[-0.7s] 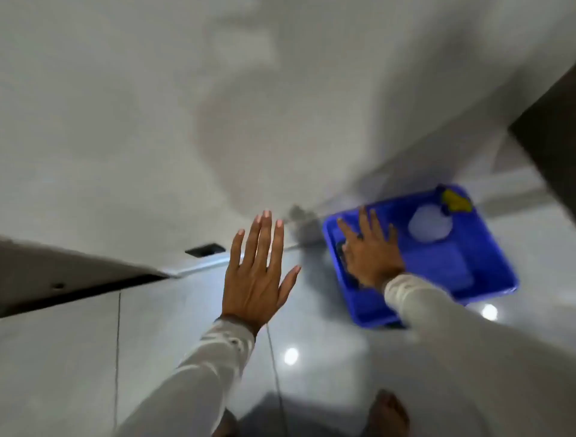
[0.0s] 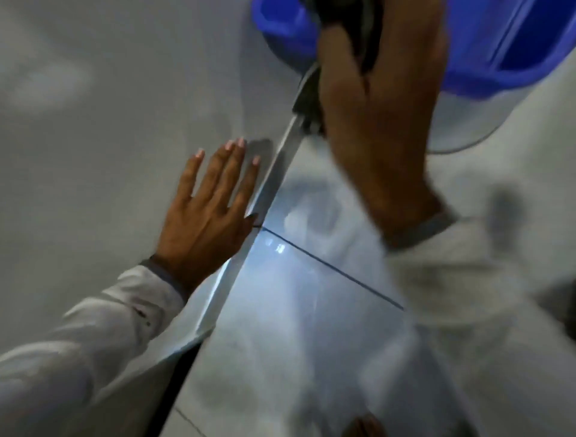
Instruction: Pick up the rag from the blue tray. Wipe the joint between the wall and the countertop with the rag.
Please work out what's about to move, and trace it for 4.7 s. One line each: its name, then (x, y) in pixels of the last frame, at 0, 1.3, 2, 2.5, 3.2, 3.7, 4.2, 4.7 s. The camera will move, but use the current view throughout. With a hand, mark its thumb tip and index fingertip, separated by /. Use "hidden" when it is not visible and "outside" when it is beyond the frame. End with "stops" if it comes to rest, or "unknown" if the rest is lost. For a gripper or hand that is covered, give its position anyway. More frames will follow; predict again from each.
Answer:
striped checkered rag: (340, 41) (299, 138) (301, 140) (268, 209) (255, 234) (285, 171) (266, 211) (226, 293)
left hand: (249, 199)/(241, 153) (220, 164)/(232, 119) (218, 161)/(232, 117) (204, 202)/(210, 160) (197, 269)/(184, 213) unknown
right hand: (365, 57)/(370, 18) (301, 122)/(311, 120) (290, 116)/(306, 120) (251, 196)/(265, 192) (233, 225)/(256, 211) (266, 162)/(290, 149) (240, 205)/(275, 189) (203, 276)/(233, 265)

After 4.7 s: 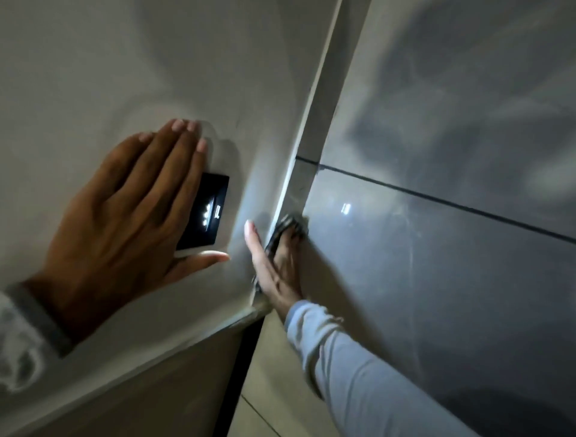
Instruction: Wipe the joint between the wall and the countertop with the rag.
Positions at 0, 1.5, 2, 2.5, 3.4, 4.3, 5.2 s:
striped checkered rag: (280, 245) (266, 307) (260, 307) (254, 307) (287, 244) (288, 231) (297, 201)
left hand: (226, 245)/(190, 137) (245, 241)/(204, 138) (246, 241)/(205, 139) (243, 244)/(204, 140) (244, 239)/(205, 138) (239, 239)/(203, 138) (245, 227)/(206, 135)
right hand: (246, 221)/(287, 215) (250, 317)/(259, 290) unknown

